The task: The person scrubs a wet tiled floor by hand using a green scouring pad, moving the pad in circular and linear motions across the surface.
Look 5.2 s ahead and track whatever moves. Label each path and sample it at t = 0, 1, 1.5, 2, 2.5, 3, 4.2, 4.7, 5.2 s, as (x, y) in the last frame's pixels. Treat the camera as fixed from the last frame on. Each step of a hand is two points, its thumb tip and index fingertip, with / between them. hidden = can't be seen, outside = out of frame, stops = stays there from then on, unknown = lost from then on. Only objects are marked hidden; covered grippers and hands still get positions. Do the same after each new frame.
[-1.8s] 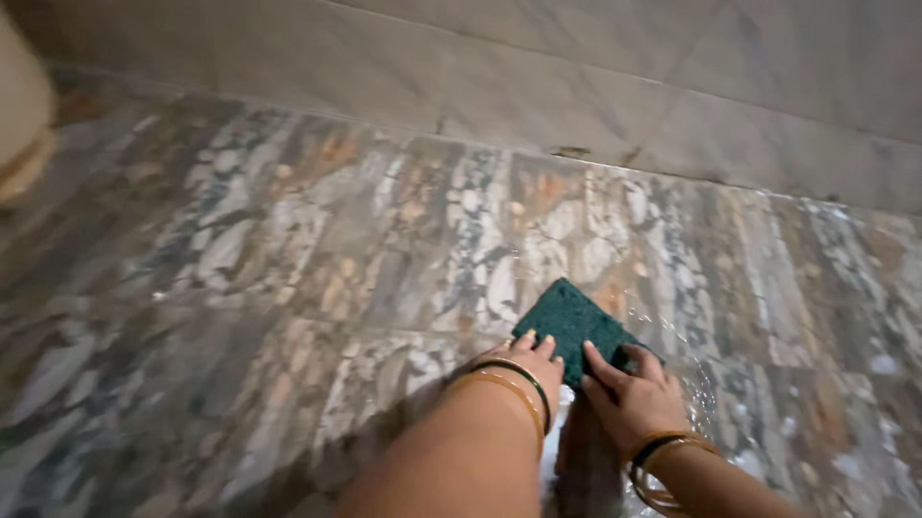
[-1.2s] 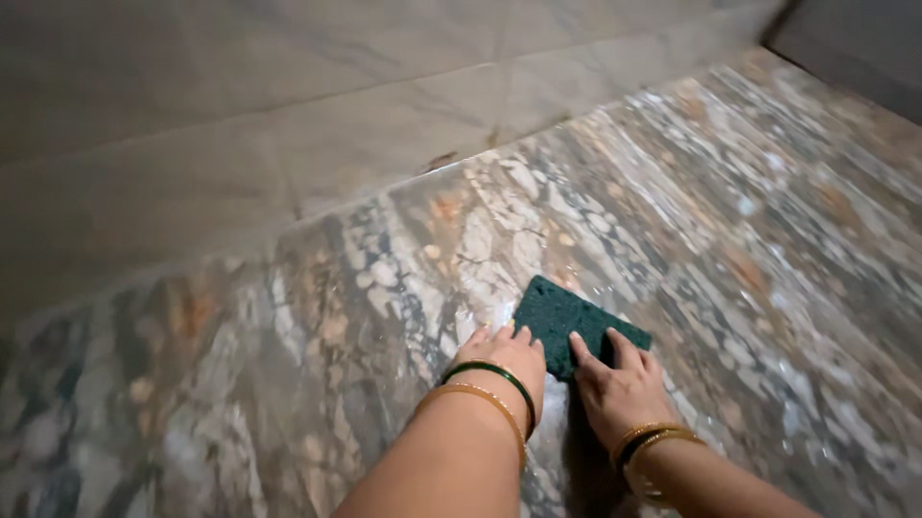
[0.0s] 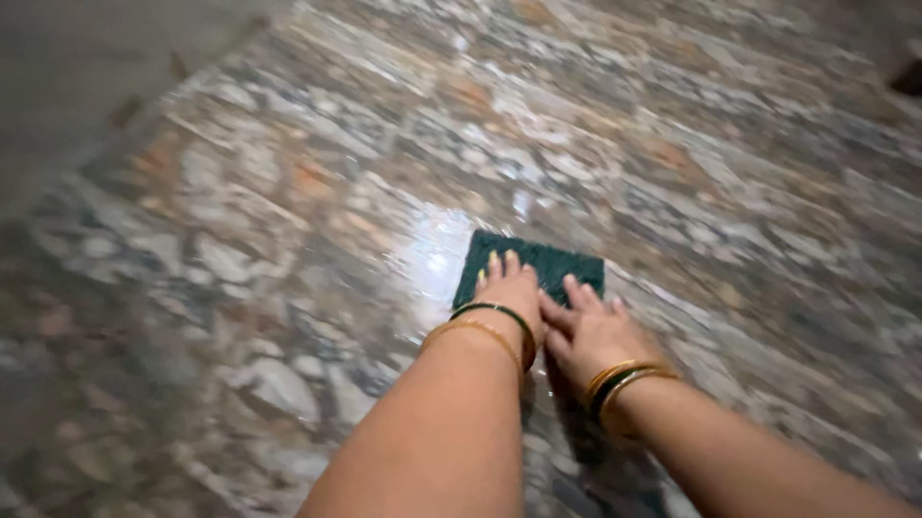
green scouring pad: (530, 276) (545, 304) (525, 248) (510, 230) (401, 247) (286, 342) (554, 327) (657, 294) (722, 287)
left hand: (541, 322)/(524, 272) (528, 349)/(538, 305) (514, 285)/(527, 244) (503, 262)/(509, 227) (407, 266)/(401, 238) (290, 369)/(283, 333) (555, 356)/(546, 319) (649, 349)/(648, 292) (731, 331)/(723, 280)
right hand: (544, 328)/(543, 292) (562, 366)/(553, 320) (542, 295)/(531, 258) (529, 278)/(510, 239) (420, 285)/(405, 250) (316, 389)/(298, 346) (580, 390)/(558, 329) (672, 358)/(661, 306) (729, 333)/(722, 293)

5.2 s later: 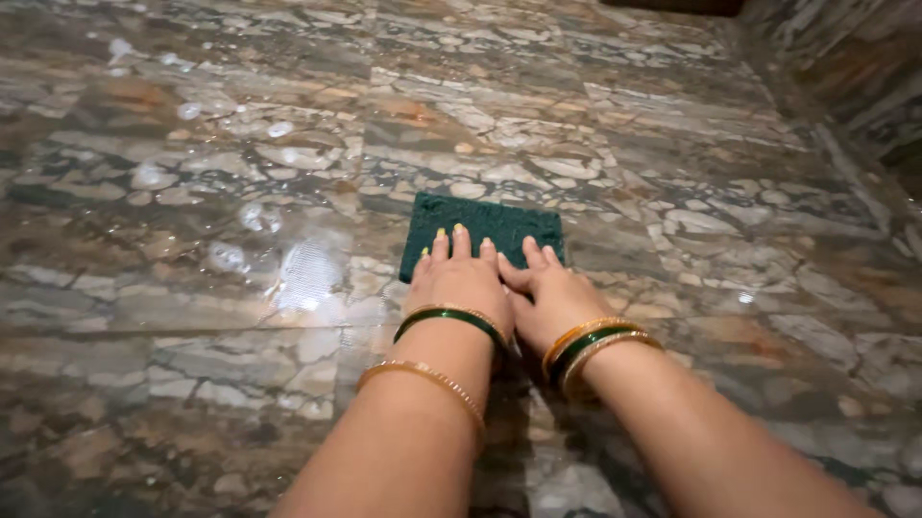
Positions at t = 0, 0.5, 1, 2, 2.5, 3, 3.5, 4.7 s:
green scouring pad: (484, 245) (594, 275) (651, 369) (704, 375) (885, 441) (920, 448) (915, 362) outside
left hand: (504, 291)/(486, 235) (613, 323)/(595, 269) (695, 436)/(653, 359) (741, 456)/(702, 373) outside/(882, 431) outside/(919, 450) (896, 461)/(907, 367) outside
right hand: (505, 293)/(491, 250) (617, 330)/(605, 282) (687, 441)/(659, 380) (719, 489)/(699, 397) outside/(887, 459) outside/(921, 471) outside/(921, 384) outside

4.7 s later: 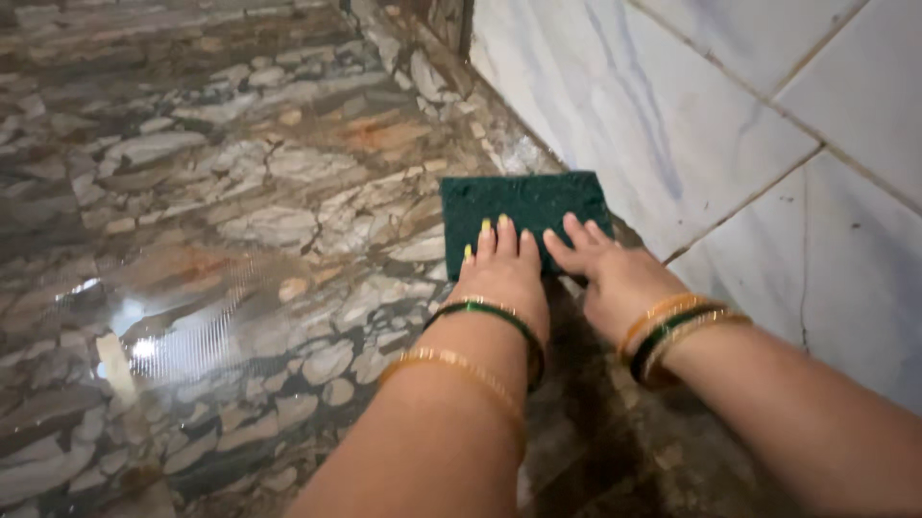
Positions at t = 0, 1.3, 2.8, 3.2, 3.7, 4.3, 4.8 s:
green scouring pad: (527, 224) outside outside outside outside hidden hidden
left hand: (532, 311)/(523, 224) outside outside outside outside unknown
right hand: (598, 285)/(545, 234) outside outside outside outside unknown

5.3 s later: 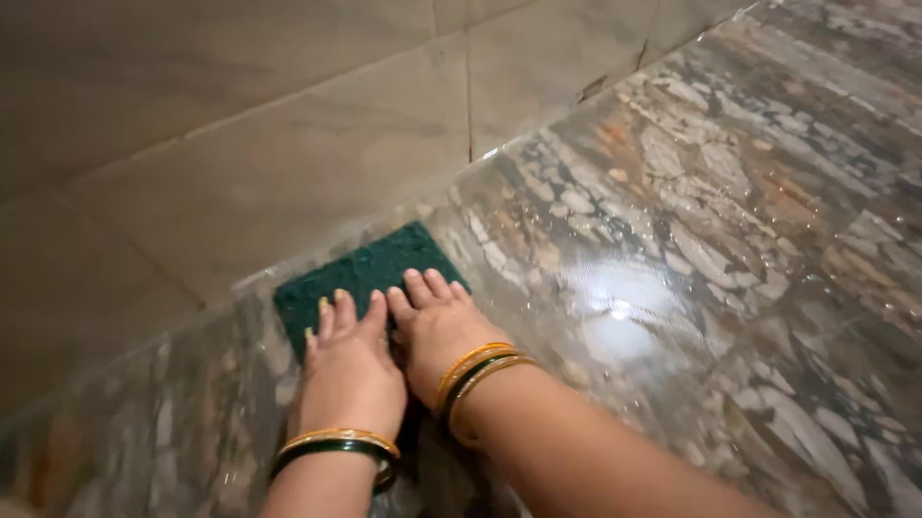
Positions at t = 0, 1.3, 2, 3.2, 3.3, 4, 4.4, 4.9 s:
green scouring pad: (372, 294) (592, 324) outside outside outside (920, 242) (921, 215) outside
left hand: (381, 337)/(378, 288) (592, 396)/(588, 329) outside outside (920, 341)/outside (879, 266)/(917, 242) (895, 250)/outside (913, 262)/outside
right hand: (406, 346)/(397, 287) (643, 405)/(631, 338) outside outside outside outside outside outside

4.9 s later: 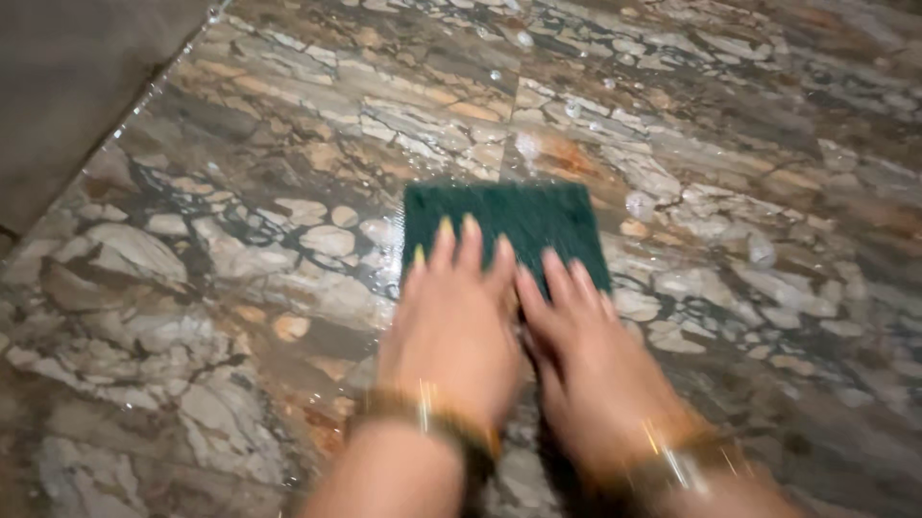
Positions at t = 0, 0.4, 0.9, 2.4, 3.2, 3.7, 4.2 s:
green scouring pad: (504, 242) (455, 286) (278, 250) (562, 280) (685, 214) outside outside
left hand: (496, 308)/(497, 251) (477, 368)/(453, 291) (293, 313)/(272, 253) (573, 339)/(549, 278) (704, 262)/(675, 207) outside outside
right hand: (546, 350)/(532, 283) (511, 398)/(492, 325) (347, 340)/(321, 272) (608, 393)/(580, 310) (724, 299)/(698, 238) outside outside

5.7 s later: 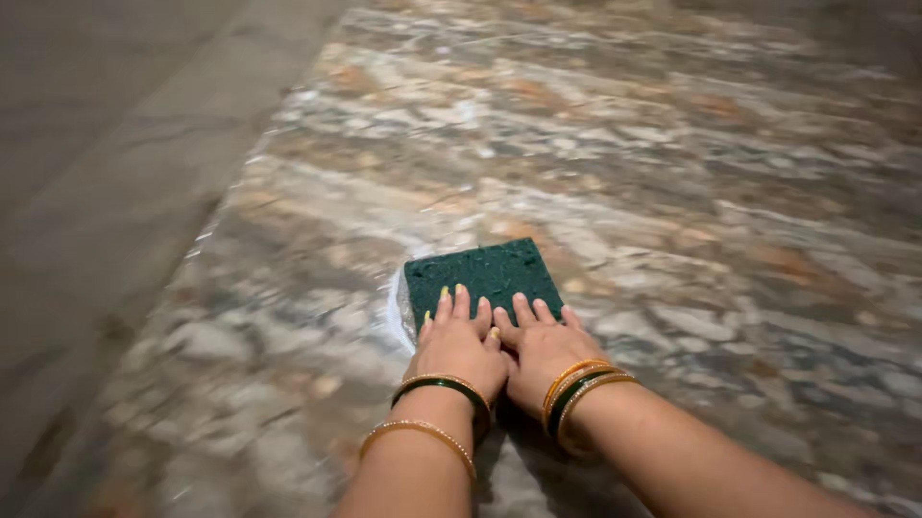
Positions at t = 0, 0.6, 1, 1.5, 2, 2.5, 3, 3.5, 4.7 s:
green scouring pad: (481, 291) (234, 422) (223, 396) (228, 354) (297, 267) (471, 186) (563, 161) (564, 149) (557, 138)
left hand: (497, 341)/(482, 304) (262, 480)/(261, 433) (246, 451)/(254, 403) (279, 386)/(252, 361) (345, 290)/(311, 271) (506, 237)/(486, 203) (570, 217)/(569, 169) (561, 206)/(563, 167) (561, 186)/(558, 149)
right hand: (499, 357)/(496, 313) outside/(268, 439) (251, 511)/(246, 411) (308, 410)/(259, 363) (368, 298)/(328, 277) (526, 210)/(495, 193) (601, 194)/(579, 169) (596, 186)/(579, 164) (586, 176)/(569, 153)

